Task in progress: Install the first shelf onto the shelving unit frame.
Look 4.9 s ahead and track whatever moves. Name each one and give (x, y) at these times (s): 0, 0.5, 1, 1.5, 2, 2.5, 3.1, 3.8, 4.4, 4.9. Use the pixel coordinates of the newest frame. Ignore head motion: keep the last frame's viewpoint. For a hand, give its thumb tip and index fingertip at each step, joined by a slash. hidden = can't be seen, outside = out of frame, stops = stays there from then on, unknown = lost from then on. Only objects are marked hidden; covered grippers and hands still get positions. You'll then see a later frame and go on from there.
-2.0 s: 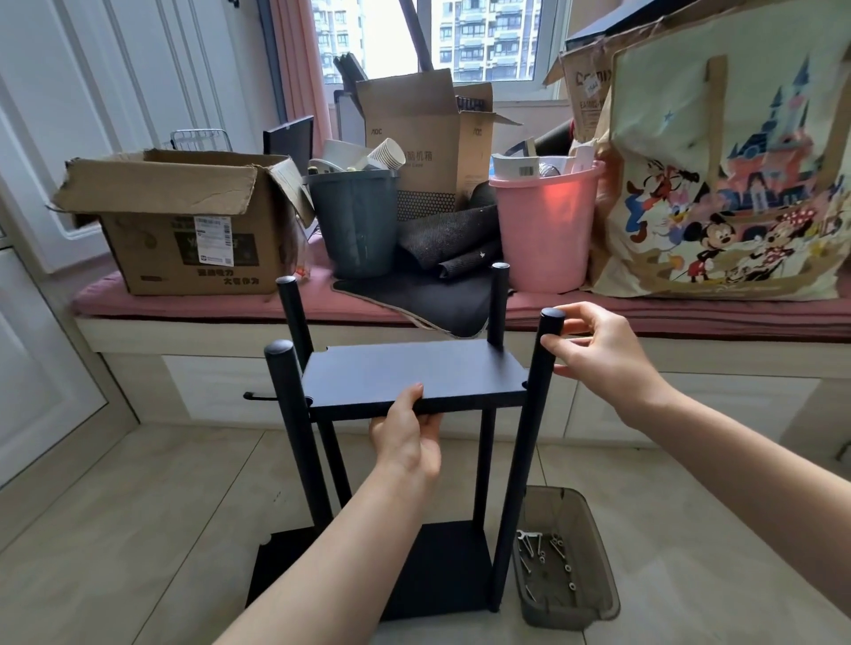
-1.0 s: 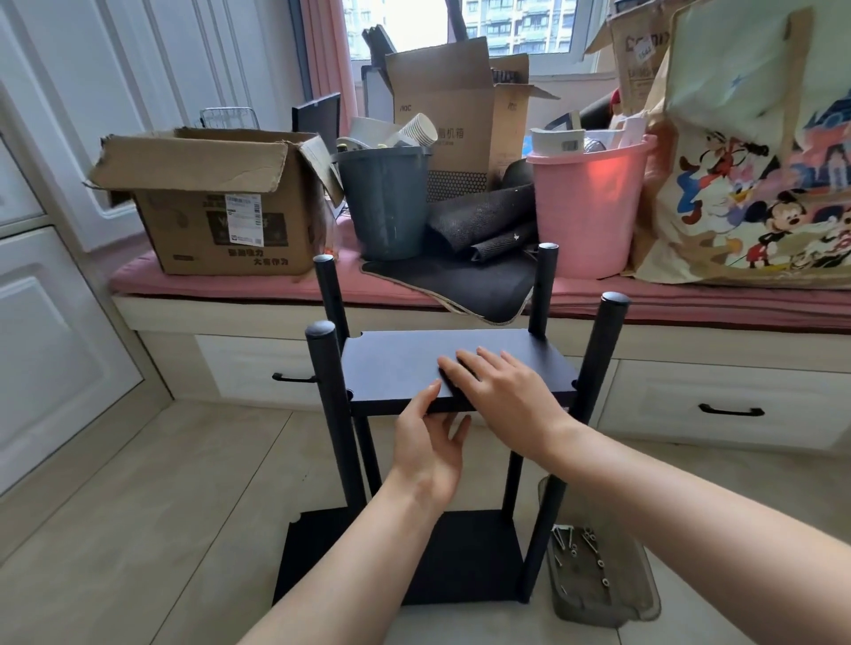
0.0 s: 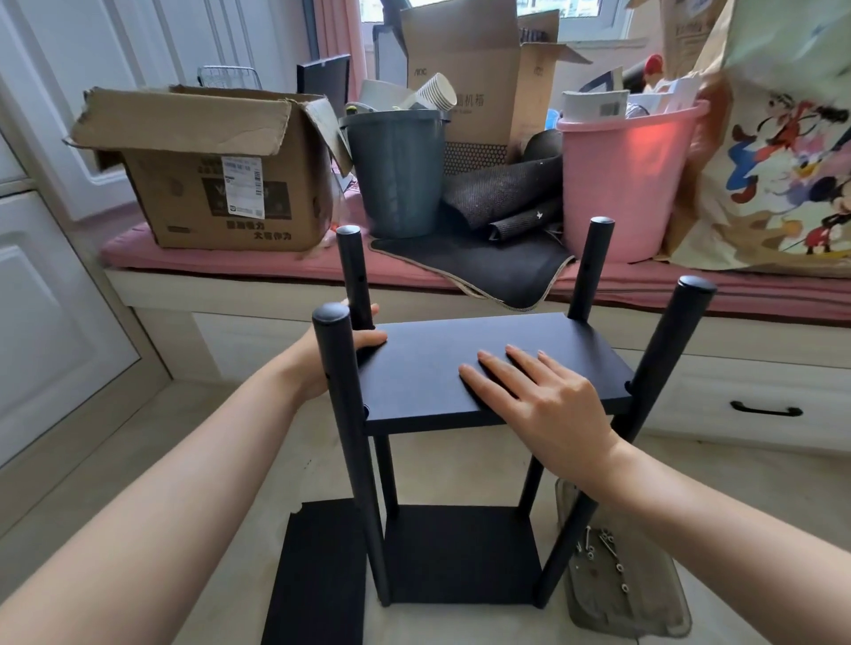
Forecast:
dark shelf panel with notched corners: (481, 368) (479, 394) (477, 411) (477, 419) (467, 427) (476, 439) (436, 451) (492, 428) (489, 435) (483, 437)
black four-post shelving frame: (461, 545) (461, 545) (461, 545) (461, 545) (453, 544) (460, 560) (468, 570) (512, 588) (511, 588) (503, 589)
left hand: (391, 336)/(377, 302) (375, 353)/(387, 355) (381, 400)/(394, 411) (373, 413)/(390, 419) (365, 433)/(380, 435) (377, 460)/(397, 476) (386, 506)/(401, 501) (508, 494)/(509, 485) (499, 504)/(502, 490) (488, 505)/(498, 490)
right hand: (502, 382)/(474, 363) (494, 403)/(466, 387) (492, 421)/(464, 406) (489, 430)/(463, 413) (492, 438)/(466, 418) (510, 500)/(495, 439) (452, 576)/(478, 485) (529, 506)/(540, 453) (531, 513)/(534, 493) (525, 521)/(524, 505)

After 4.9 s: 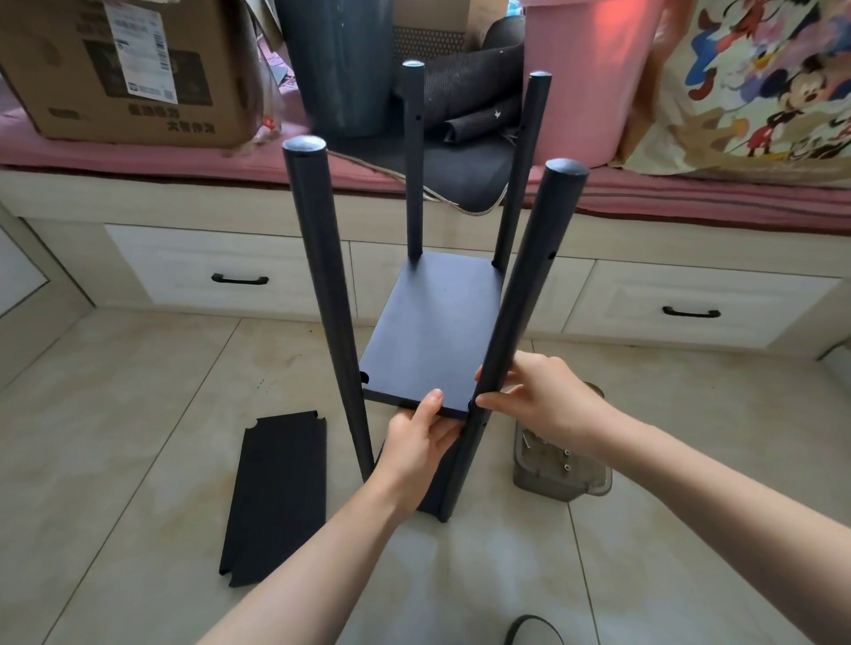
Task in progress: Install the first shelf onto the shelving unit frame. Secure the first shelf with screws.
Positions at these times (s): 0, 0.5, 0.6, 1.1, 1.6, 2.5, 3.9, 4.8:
dark shelf panel with notched corners: (436, 328) (417, 314) (413, 311) (413, 312) (435, 315) (448, 312) (428, 326) (426, 327)
black four-post shelving frame: (455, 465) (435, 445) (433, 444) (440, 422) (471, 410) (485, 397) (449, 467) (440, 468)
left hand: (441, 391)/(451, 377) (418, 372)/(425, 359) (414, 369)/(424, 358) (400, 370)/(405, 364) (405, 375)/(433, 374) (436, 374)/(432, 373) (446, 385)/(445, 373) (443, 380)/(438, 371)
right hand: (476, 396)/(475, 379) (437, 372)/(434, 342) (430, 369)/(429, 342) (518, 392)/(514, 381) (555, 431)/(554, 433) (536, 440)/(537, 439) (487, 439)/(493, 441) (487, 439)/(495, 438)

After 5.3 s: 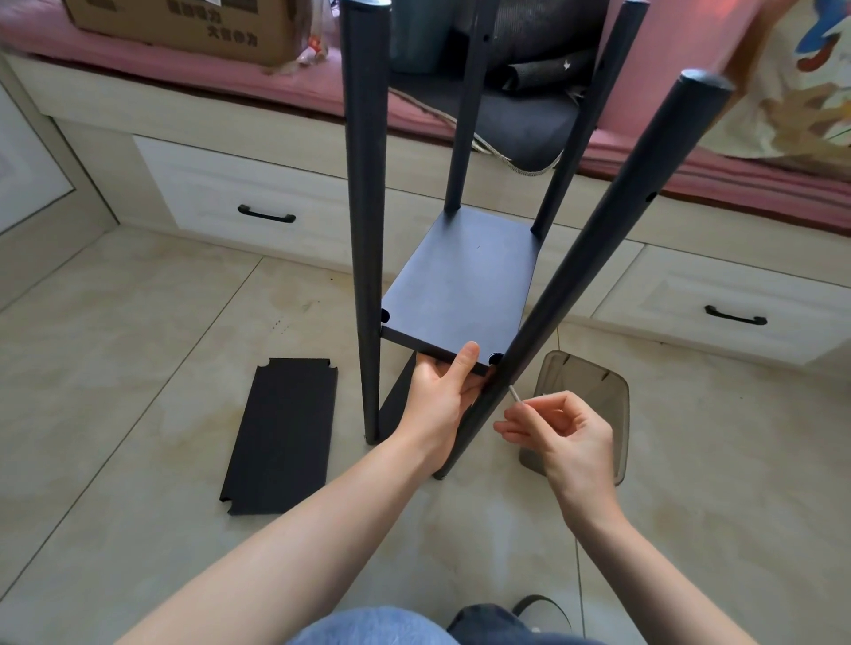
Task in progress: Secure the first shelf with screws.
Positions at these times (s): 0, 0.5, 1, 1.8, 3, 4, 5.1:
dark shelf panel with notched corners: (463, 283) (462, 283) (462, 283) (462, 284) (484, 291) stops
black four-post shelving frame: (461, 432) (463, 431) (463, 429) (467, 428) (422, 411) (421, 412) (431, 408)
silver screw: (515, 395) (507, 391) (512, 392) (515, 392) (557, 399) (547, 393) (542, 391)
left hand: (474, 343)/(468, 335) (474, 343)/(470, 336) (473, 342)/(467, 335) (480, 349)/(469, 341) (519, 360)/(497, 352) (514, 358)/(498, 351) (509, 366)/(505, 365)
right hand: (518, 406)/(521, 416) (512, 389)/(516, 398) (512, 403)/(514, 392) (519, 399)/(518, 391) (556, 407)/(552, 397) (542, 398)/(543, 399) (541, 396)/(533, 413)

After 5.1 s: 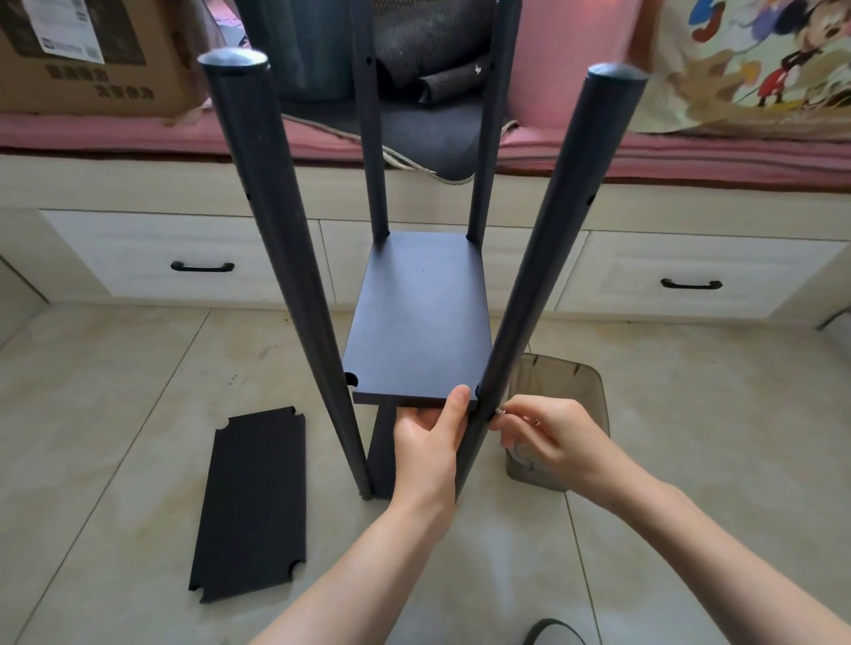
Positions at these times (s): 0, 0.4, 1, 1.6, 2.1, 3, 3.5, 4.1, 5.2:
black four-post shelving frame: (386, 452) (385, 450) (446, 460) (448, 461) (446, 462) (445, 464) (429, 464) (410, 446) (392, 442)
silver screw: (499, 411) (501, 409) (481, 414) (484, 410) hidden hidden hidden hidden hidden
left hand: (461, 390)/(458, 388) (462, 388)/(453, 377) (436, 381)/(434, 370) (440, 381)/(436, 369) (441, 383)/(435, 369) (442, 384)/(438, 366) (425, 412)/(435, 398) (333, 402)/(350, 320) (311, 340)/(279, 348)
right hand: (500, 415)/(493, 436) (498, 419)/(500, 359) (484, 419)/(469, 381) (490, 402)/(495, 427) (489, 404)/(509, 441) (475, 417)/(480, 344) (480, 416)/(460, 379) (489, 410)/(476, 386) (435, 422)/(423, 376)

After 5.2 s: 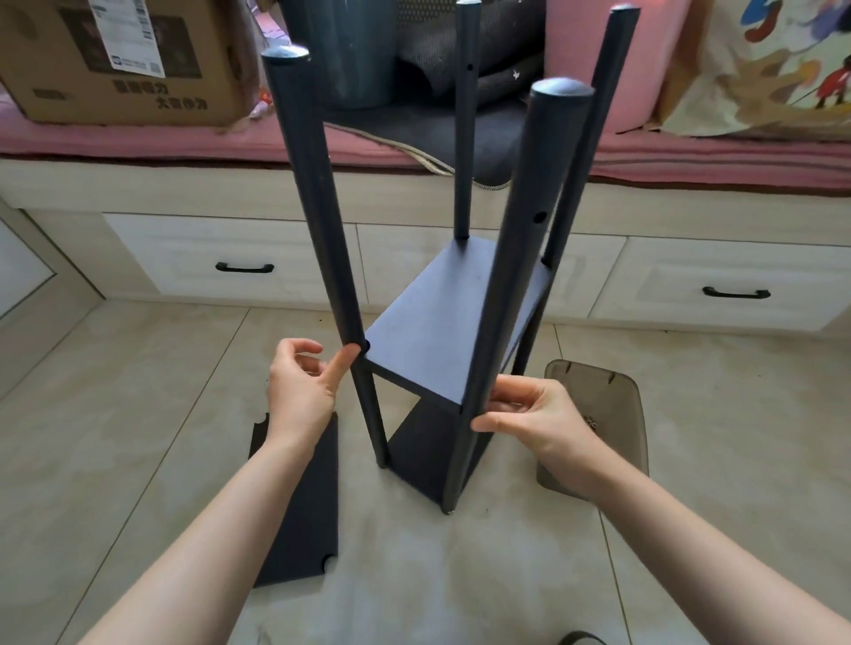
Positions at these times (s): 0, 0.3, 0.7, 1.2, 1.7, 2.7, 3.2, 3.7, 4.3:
dark shelf panel with notched corners: (456, 319) (453, 326) (450, 326) (445, 336) (460, 336) stops
black four-post shelving frame: (432, 446) (432, 466) (423, 473) (427, 471) (466, 444) (465, 446) (465, 441) (461, 437) (443, 443)
translucent gray plastic hardware bin: (594, 428) (594, 428) (594, 428) (594, 428) (594, 428) (529, 511) (538, 502) stops
left hand: (355, 343)/(323, 349) (388, 445)/(396, 399) (402, 451)/(407, 401) (373, 450)/(382, 408) (380, 441)/(394, 404) (395, 444)/(399, 397) (382, 440)/(400, 400) (383, 440)/(398, 399) (381, 440)/(388, 402)
right hand: (475, 428)/(464, 382) (419, 440)/(421, 403) (395, 435)/(400, 406) (380, 442)/(378, 402) (553, 438)/(558, 447) (530, 511)/(526, 518) (464, 541)/(476, 522) (484, 527)/(476, 525) (453, 419)/(443, 432)

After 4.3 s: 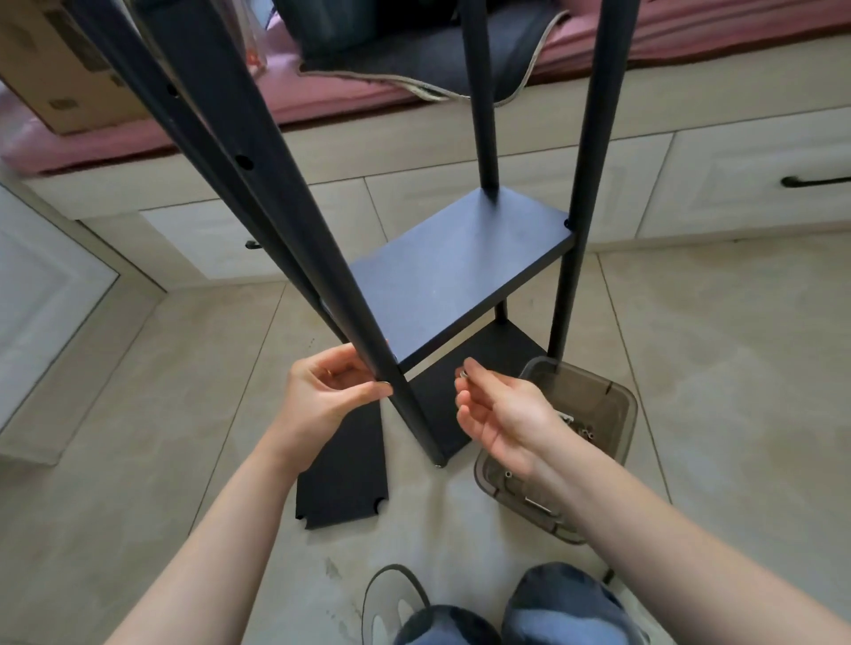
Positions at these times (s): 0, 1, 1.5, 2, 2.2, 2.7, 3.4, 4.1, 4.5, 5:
dark shelf panel with notched corners: (459, 270) (461, 269) (459, 268) (460, 269) (460, 268) (461, 268) (461, 269) (381, 244) (352, 266) (358, 335)
black four-post shelving frame: (452, 386) (500, 353) (502, 351) (503, 349) (503, 347) (503, 349) (501, 348) (442, 428) (452, 357) (438, 368)
small silver nut: (461, 372) (410, 374) (409, 375) (412, 376) (411, 372) (411, 372) hidden hidden hidden hidden
left hand: (389, 388)/(389, 350) (388, 386)/(390, 344) (388, 386)/(390, 344) (387, 387)/(388, 346) (387, 387)/(388, 346) (387, 385)/(388, 345) (391, 387)/(393, 345) (300, 312)/(303, 292) (279, 332)/(288, 323) (293, 390)/(313, 391)
right hand: (463, 361)/(454, 375) (409, 355)/(404, 350) (411, 359)/(397, 353) (410, 359)/(398, 355) (401, 355)/(388, 350) (400, 351)/(386, 348) (391, 351)/(375, 349) (311, 300)/(300, 306) (291, 325)/(280, 336) (312, 386)/(305, 392)

